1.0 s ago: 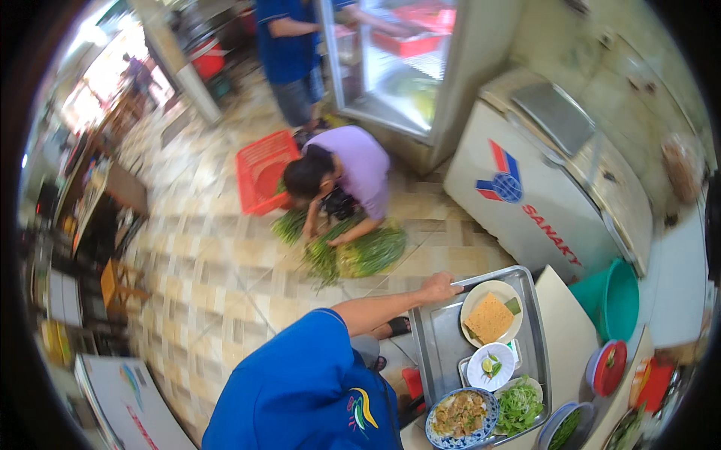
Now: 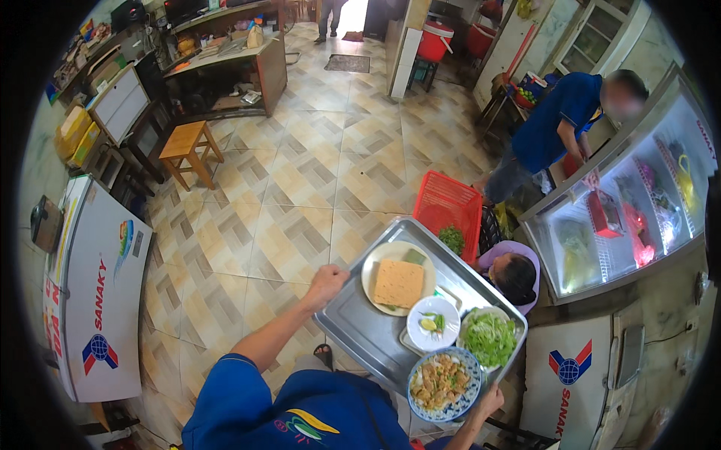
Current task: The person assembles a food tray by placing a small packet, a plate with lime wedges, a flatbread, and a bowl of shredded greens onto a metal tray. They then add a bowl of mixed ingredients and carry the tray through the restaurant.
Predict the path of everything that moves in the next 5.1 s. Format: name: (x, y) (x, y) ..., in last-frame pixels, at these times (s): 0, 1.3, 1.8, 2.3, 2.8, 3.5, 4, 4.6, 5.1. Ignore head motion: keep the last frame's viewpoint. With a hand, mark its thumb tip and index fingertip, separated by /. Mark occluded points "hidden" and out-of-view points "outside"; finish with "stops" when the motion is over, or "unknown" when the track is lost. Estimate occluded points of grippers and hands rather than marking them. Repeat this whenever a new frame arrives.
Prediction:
metal serving tray: (415, 318) (372, 91) (382, 62) (374, 51) (353, 35) (327, 13) (330, 3) outside outside
blue patterned bowl of mixed food: (443, 384) (404, 108) (412, 70) (404, 54) (376, 36) (342, 12) (341, 3) outside outside
bowl of shredded greens: (489, 337) (412, 84) (415, 53) (398, 40) (371, 27) (339, 6) outside outside outside
white plate with lime wedges: (433, 323) (377, 92) (388, 61) (378, 50) (353, 35) (325, 13) (329, 3) outside outside
plate with flatbread: (399, 279) (346, 84) (362, 57) (353, 50) (332, 35) (310, 14) (317, 4) outside outside
small white and green packet: (447, 298) (376, 81) (386, 53) (372, 44) (348, 31) (322, 11) (328, 2) outside outside
left hand: (347, 274)/(340, 283) (317, 87)/(317, 92) (340, 58)/(339, 64) (341, 56)/(342, 60) (320, 43)/(321, 44) (299, 21)/(299, 21) (307, 8)/(307, 9) (312, 1)/(312, 1) outside
right hand: (495, 384)/(487, 391) (440, 111)/(442, 119) (440, 74)/(440, 79) (422, 51)/(424, 56) (391, 34)/(394, 37) (356, 8)/(357, 11) (355, 0)/(356, 2) outside outside

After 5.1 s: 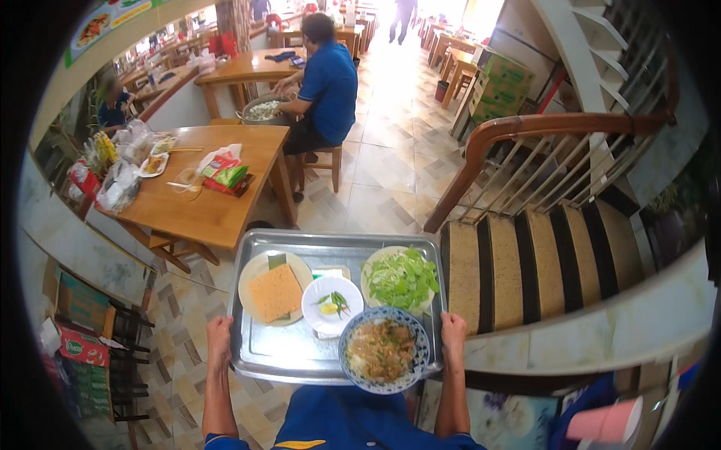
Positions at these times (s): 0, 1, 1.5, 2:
metal serving tray: (337, 306) (390, 87) (410, 59) (410, 46)
blue patterned bowl of mixed food: (383, 350) (413, 99) (427, 67) (426, 52)
bowl of shredded greens: (399, 281) (418, 83) (432, 59) (427, 45)
white plate with lime wedges: (332, 305) (389, 87) (410, 59) (411, 46)
plate with flatbread: (275, 289) (363, 78) (392, 52) (396, 40)
small white and green packet: (329, 273) (387, 78) (410, 54) (409, 42)
left hand: (229, 318)/(229, 327) (339, 83)/(339, 84) (373, 53)/(373, 54) (383, 41)/(384, 42)
right hand: (443, 314)/(443, 325) (440, 102)/(441, 108) (448, 74)/(448, 77) (441, 56)/(442, 58)

